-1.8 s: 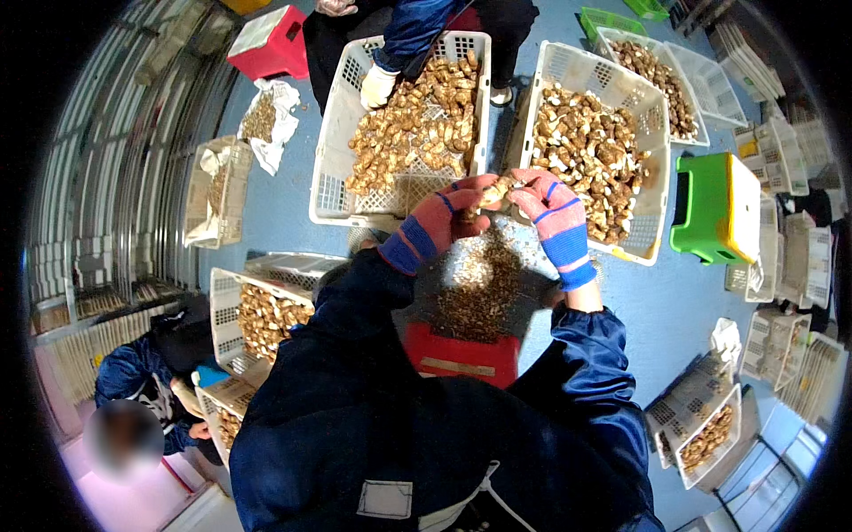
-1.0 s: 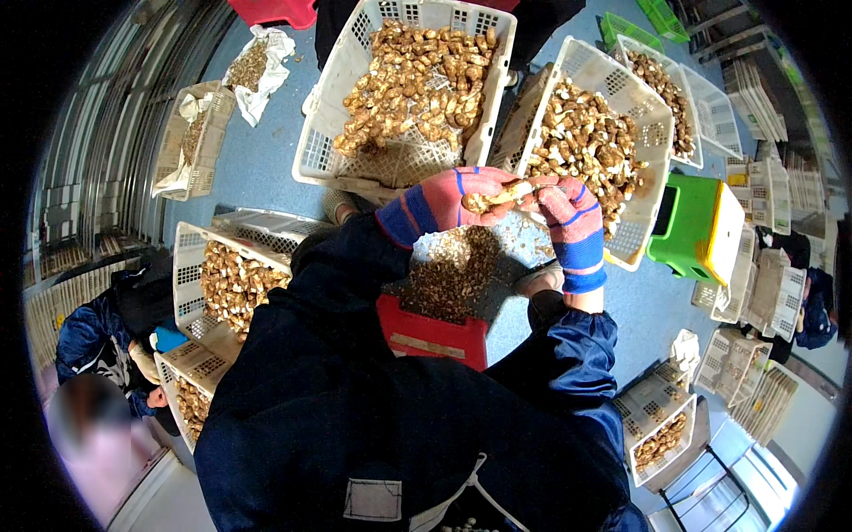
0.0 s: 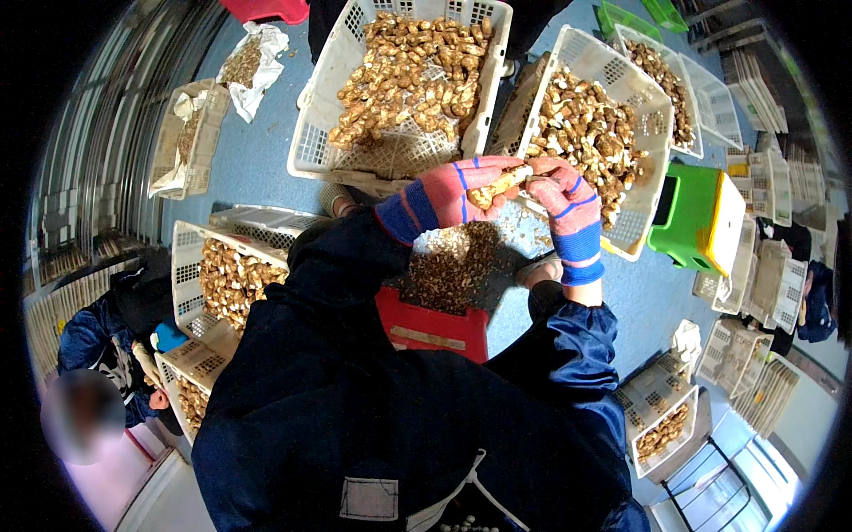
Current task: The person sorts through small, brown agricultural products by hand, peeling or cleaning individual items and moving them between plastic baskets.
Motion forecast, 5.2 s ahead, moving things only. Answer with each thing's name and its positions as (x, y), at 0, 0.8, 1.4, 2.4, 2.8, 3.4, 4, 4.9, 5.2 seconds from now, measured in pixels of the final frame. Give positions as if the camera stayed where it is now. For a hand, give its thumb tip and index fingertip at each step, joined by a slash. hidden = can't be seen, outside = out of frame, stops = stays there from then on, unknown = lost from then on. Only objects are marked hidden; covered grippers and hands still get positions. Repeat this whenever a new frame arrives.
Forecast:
small paring knife: (527, 180) (527, 176) (534, 184) (513, 181) (509, 187) hidden hidden hidden hidden
brown mushroom: (498, 186) (497, 187) (506, 189) (504, 176) (504, 164) (504, 149) hidden hidden hidden
left hand: (501, 202)/(518, 175) (495, 170)/(514, 187) (504, 184)/(516, 184) (501, 190)/(507, 168) (498, 188)/(512, 157) (506, 157)/(509, 143) (444, 128)/(441, 122) (517, 189)/(526, 164) (509, 193)/(519, 168)
right hand: (537, 186)/(539, 182) (532, 186)/(535, 179) (547, 188)/(544, 183) (517, 188)/(521, 182) (521, 183)/(525, 186) (502, 254)/(510, 249) (487, 232)/(489, 228) (535, 181)/(535, 181) (526, 181)/(527, 178)

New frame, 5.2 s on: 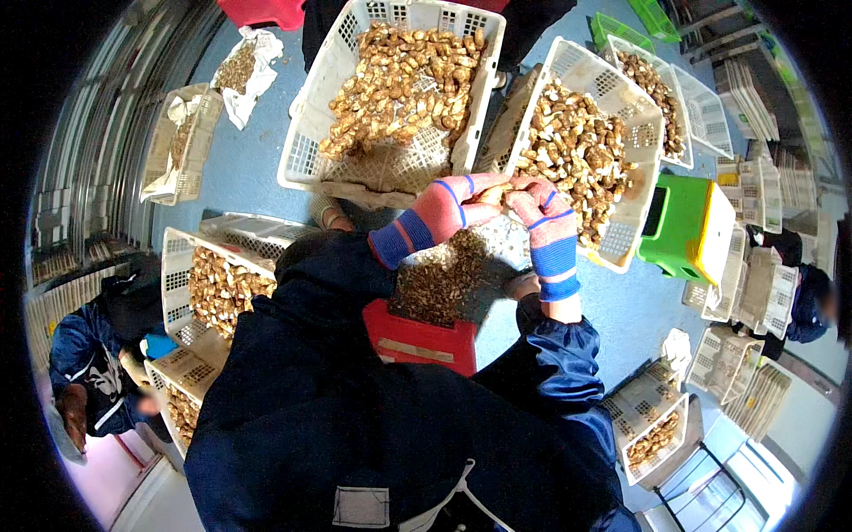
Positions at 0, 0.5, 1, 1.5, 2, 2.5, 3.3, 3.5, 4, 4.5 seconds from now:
left hand: (499, 209)/(509, 183) (493, 214)/(505, 190) (493, 218)/(502, 194) (492, 203)/(500, 171) (494, 204)/(501, 159) (500, 203)/(514, 158) (500, 222)/(513, 184) (502, 223)/(517, 183) (490, 227)/(509, 206) (468, 116)/(469, 111)
right hand: (515, 197)/(517, 194) (518, 202)/(519, 206) (525, 195)/(525, 205) (521, 199)/(517, 198) (512, 204)/(521, 211) (513, 203)/(517, 208) (527, 200)/(530, 194) (534, 199)/(535, 192) (543, 198)/(541, 198) (496, 241)/(502, 235)

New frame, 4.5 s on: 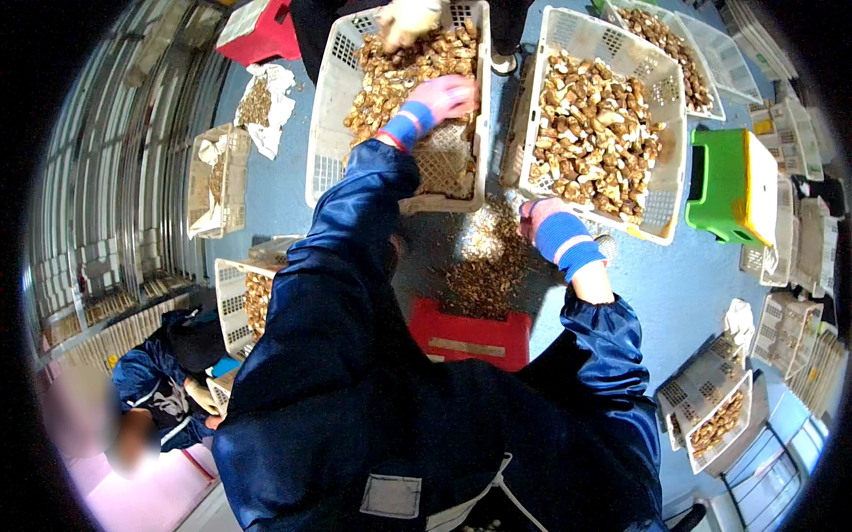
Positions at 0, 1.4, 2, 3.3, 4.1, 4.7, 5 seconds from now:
small paring knife: hidden (501, 175) (504, 179) (510, 187) (517, 181) (524, 182) (514, 185)
plump brown mushroom: hidden (488, 174) (492, 179) (491, 198) (502, 181) (499, 187) (489, 187)
left hand: (470, 109)/(471, 104) (482, 179)/(491, 159) (489, 189)/(491, 161) (492, 202)/(502, 174) (489, 200)/(507, 174) (497, 202)/(507, 173) (497, 211)/(502, 174)
right hand: (521, 229)/(527, 222) (505, 182)/(510, 175) (511, 179)/(510, 176) (519, 181)/(518, 181) (525, 183)/(525, 177) (532, 182)/(531, 182) (523, 186)/(522, 181)

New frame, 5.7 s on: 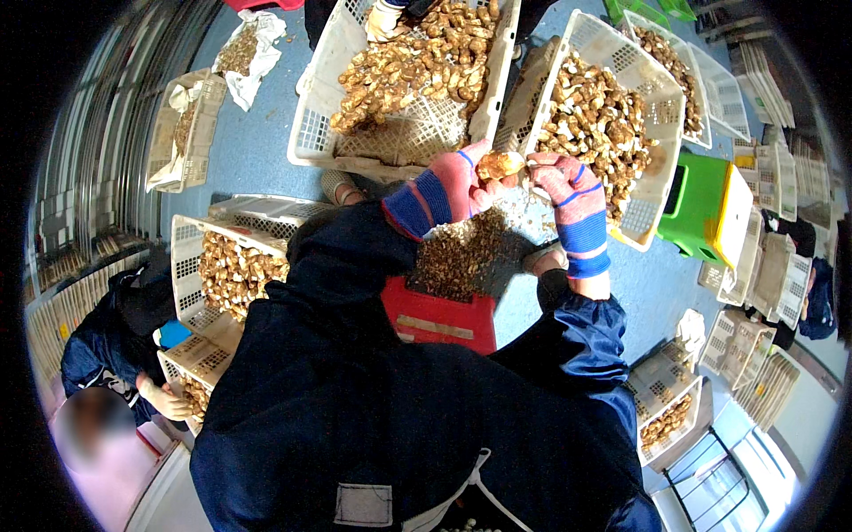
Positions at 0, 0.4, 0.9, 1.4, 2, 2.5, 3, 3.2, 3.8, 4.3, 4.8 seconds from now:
small paring knife: (526, 169) (524, 175) (500, 186) (509, 202) (518, 181) (539, 167) (534, 172) (533, 176) (532, 176) (524, 169) (513, 176)
plump brown mushroom: (499, 165) (502, 174) (478, 139) hidden hidden hidden hidden hidden hidden hidden hidden
slender brown mushroom: hidden hidden hidden hidden hidden (516, 166) (507, 176) (508, 181) (510, 183) (510, 168) hidden
left hand: (496, 158)/(512, 163) (493, 163)/(508, 171) (473, 133)/(488, 140) (460, 141)/(457, 137) (465, 117)/(470, 115) (512, 172)/(522, 164) (499, 192)/(514, 170) (505, 179)/(508, 186) (505, 194)/(517, 186) (508, 171)/(517, 155) (518, 180)/(532, 156)
right hand: (541, 175)/(537, 164) (534, 178)/(530, 168) (504, 220)/(511, 213) (507, 224)/(509, 221) (520, 192)/(527, 193) (547, 171)/(551, 180) (544, 181)/(542, 177) (547, 185)/(543, 186) (549, 183)/(544, 181) (539, 179)/(538, 176) (560, 170)/(554, 175)

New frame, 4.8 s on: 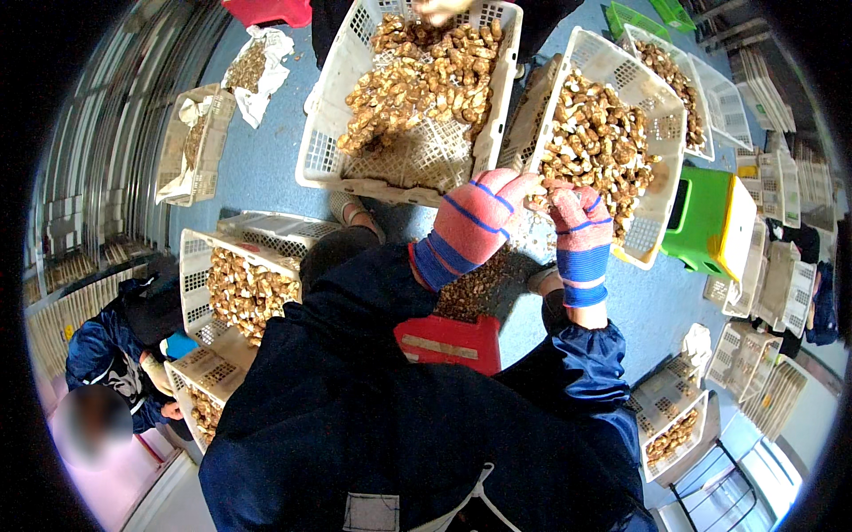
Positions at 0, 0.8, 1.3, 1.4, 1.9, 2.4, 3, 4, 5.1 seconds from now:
small paring knife: (514, 199) (501, 208) (524, 203) (523, 195) (533, 183) (530, 191) (539, 195) (543, 198) (528, 197)
left hand: (518, 204)/(532, 180) (463, 134)/(462, 132) (479, 134)/(481, 135) (479, 125)/(486, 125) (512, 191)/(530, 172) (505, 201)/(520, 179) (510, 194)/(532, 179) (515, 208)/(539, 184) (513, 213)/(513, 195)
right hand: (560, 193)/(555, 197) (508, 229)/(523, 231) (525, 218)/(536, 221) (526, 206)/(539, 209) (537, 196)/(545, 191) (540, 196)/(541, 194) (547, 202)/(545, 199) (550, 201)/(549, 200) (535, 211)/(540, 197)

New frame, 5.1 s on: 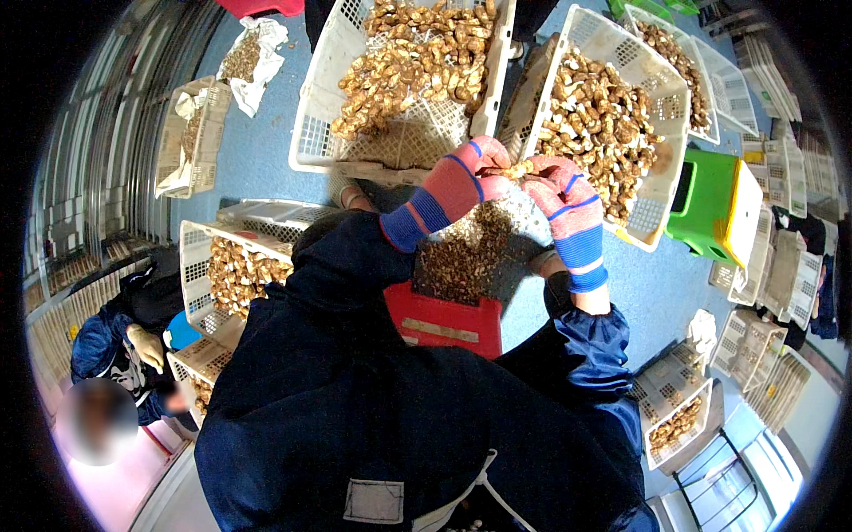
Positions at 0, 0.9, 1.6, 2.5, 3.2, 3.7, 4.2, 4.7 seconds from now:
small paring knife: (522, 174) (522, 175) (522, 177) (505, 181) (513, 162) (533, 159) (536, 164) (534, 168)
thick brown mushroom: hidden hidden hidden hidden (440, 91) (507, 157) (505, 164) (510, 170)
left hand: (507, 191)/(506, 173) (505, 190)/(503, 175) (507, 190)/(515, 174) (404, 115)/(410, 104) (430, 102)/(437, 91) (495, 170)/(512, 141) (488, 171)/(510, 157) (492, 168)/(517, 161)
right hand: (529, 188)/(535, 174) (539, 182)/(537, 178) (539, 180)/(535, 180) (498, 201)/(515, 201) (510, 177)/(528, 180) (531, 173)/(540, 164) (543, 170)/(543, 156) (540, 179)/(542, 170)

